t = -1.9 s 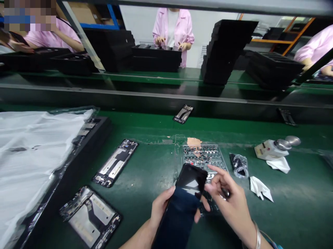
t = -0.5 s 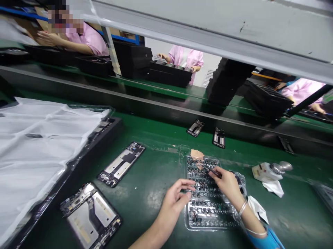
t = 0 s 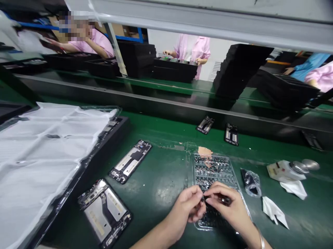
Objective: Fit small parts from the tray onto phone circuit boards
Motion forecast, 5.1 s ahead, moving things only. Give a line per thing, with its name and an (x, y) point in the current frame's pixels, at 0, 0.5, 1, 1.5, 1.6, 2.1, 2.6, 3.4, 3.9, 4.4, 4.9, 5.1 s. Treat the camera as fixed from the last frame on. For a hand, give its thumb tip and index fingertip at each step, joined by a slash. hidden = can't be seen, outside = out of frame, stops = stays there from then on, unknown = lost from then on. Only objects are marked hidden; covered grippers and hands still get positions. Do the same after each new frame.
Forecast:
black phone assembly with exposed board: (205, 124) (205, 124) (205, 124) (205, 124) (205, 124) (205, 124) (205, 124) (205, 124) (219, 128) (221, 126) (188, 176) (204, 200)
black tweezers: (224, 200) (226, 203) (241, 212) (259, 201) (257, 199) (258, 213) (233, 219) (237, 144) hidden hidden hidden (235, 200)
small black phone component: (203, 199) (207, 202) (215, 217) (213, 215) (213, 214) (209, 206) (209, 206) (204, 199) (203, 194) (199, 191) (188, 176) (202, 192)
left hand: (205, 191)/(202, 202) (208, 201)/(204, 211) (217, 216)/(217, 225) (215, 212)/(212, 221) (215, 211)/(212, 220) (210, 203)/(207, 213) (209, 201)/(206, 212) (205, 197)/(204, 208) (202, 192)/(205, 200) (200, 188)/(201, 197) (188, 175)/(190, 181) (200, 190)/(201, 197)
right hand: (206, 199)/(205, 199) (211, 201)/(216, 205) (232, 207)/(232, 211) (259, 199)/(254, 192) (258, 199)/(251, 191) (242, 201)/(241, 200) (214, 211)/(211, 212) (229, 145)/(228, 141) (219, 133)/(228, 132) (226, 129)/(231, 128) (212, 199)/(213, 176) (218, 196)/(216, 183)

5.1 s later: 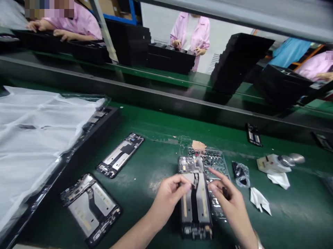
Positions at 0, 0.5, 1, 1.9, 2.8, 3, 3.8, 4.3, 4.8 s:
black phone assembly with exposed board: (195, 197) (190, 215) (192, 213) (194, 216) (203, 200) (200, 205) (195, 207) (180, 168) (199, 119)
black tweezers: (225, 193) (223, 204) (223, 206) (221, 197) (237, 193) (230, 201) (232, 201) (214, 194) (213, 121)
left hand: (192, 184)/(192, 190) (182, 186)/(190, 185) (191, 195)/(195, 191) (203, 203)/(202, 198) (203, 229)/(213, 191) (194, 204)/(214, 188) (189, 186)/(211, 181) (176, 169)/(163, 152) (145, 154)/(140, 137)
right hand: (209, 189)/(208, 177) (204, 195)/(202, 198) (204, 199)/(208, 207) (203, 194)/(207, 199) (219, 184)/(214, 182) (217, 192)/(213, 193) (215, 189)/(212, 191) (197, 185)/(193, 176) (205, 121)/(205, 122)

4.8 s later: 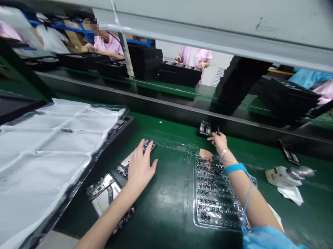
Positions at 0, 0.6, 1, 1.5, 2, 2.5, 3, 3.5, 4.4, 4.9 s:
black phone assembly with exposed board: (206, 129) (222, 135) stops
black phone assembly with black shield: (132, 159) (156, 166) (197, 218) (198, 218) (199, 220) (199, 221) (198, 222) (201, 223) (201, 223) (199, 221)
black tweezers: (218, 131) (235, 193) (239, 210) (248, 231) (248, 234) (244, 229) (246, 235) (247, 238) (247, 235) (234, 205)
left hand: (157, 159)/(153, 143) (168, 152)/(170, 146) (198, 188)/(222, 212) (197, 190)/(223, 218) (198, 190)/(224, 218) (196, 189)/(222, 216) (196, 192)/(223, 220) (197, 194)/(223, 216) (198, 196)/(223, 216) (209, 204)/(204, 190)
right hand: (211, 131)/(210, 132) (221, 187)/(215, 183) (220, 196)/(216, 193) (226, 209)/(223, 202) (225, 209)/(222, 202) (224, 207)/(219, 200) (225, 210)/(222, 203) (228, 213)/(222, 207) (229, 214)/(222, 209) (220, 198)/(214, 187)

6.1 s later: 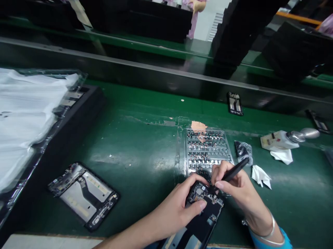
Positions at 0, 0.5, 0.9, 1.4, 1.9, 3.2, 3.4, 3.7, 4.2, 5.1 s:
black phone assembly with black shield: (197, 221) (200, 220) (195, 211) (190, 206) (192, 209) (191, 211) (191, 212) (192, 212) (192, 213) (194, 217)
black tweezers: (231, 174) (229, 172) (229, 214) (247, 212) (243, 197) (248, 211) (247, 217) (247, 218) (235, 199) (222, 177)
left hand: (206, 203)/(209, 188) (206, 200)/(209, 183) (201, 183)/(206, 202) (196, 181)/(203, 189) (199, 186)/(204, 194) (198, 186)/(202, 195) (198, 188)/(205, 194) (198, 188)/(205, 194) (199, 186)/(205, 195) (189, 183)/(198, 183)
right hand: (216, 182)/(220, 182) (223, 174)/(226, 176) (217, 200)/(218, 207) (219, 205)/(222, 205) (222, 193)/(226, 193) (219, 204)/(227, 202) (219, 208)/(226, 207) (220, 210)/(228, 208) unknown

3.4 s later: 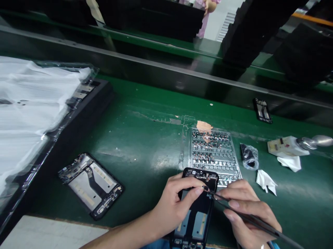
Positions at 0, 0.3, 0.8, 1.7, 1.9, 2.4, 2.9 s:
black phone assembly with black shield: (195, 210) (195, 211) (196, 211) (197, 216) (196, 217) (199, 233) (204, 223)
black tweezers: (253, 221) (253, 221) (241, 202) (227, 179) (228, 180) (227, 182) (233, 183)
left hand: (203, 187)/(210, 194) (203, 188)/(210, 194) (203, 186)/(209, 195) (194, 182)/(203, 183) (199, 186)/(203, 186) (209, 205)/(207, 193) (207, 186)/(204, 176)

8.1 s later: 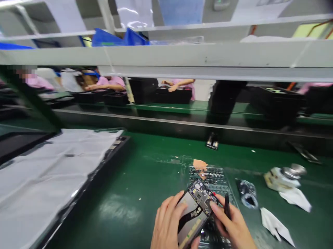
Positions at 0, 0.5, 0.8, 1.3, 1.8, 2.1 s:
black phone assembly with exposed board: (191, 216) (201, 217) (196, 219) (195, 224) (196, 228) (198, 236)
black tweezers: (227, 207) (235, 212) (231, 213) (232, 218) (237, 200) (229, 202)
left hand: (190, 229)/(187, 204) (203, 228)/(205, 198) unknown
right hand: (211, 202)/(205, 195) (218, 203)/(210, 195) (211, 205)/(209, 203) (211, 210)/(208, 208) (230, 199)/(224, 208) (217, 202)/(216, 207)

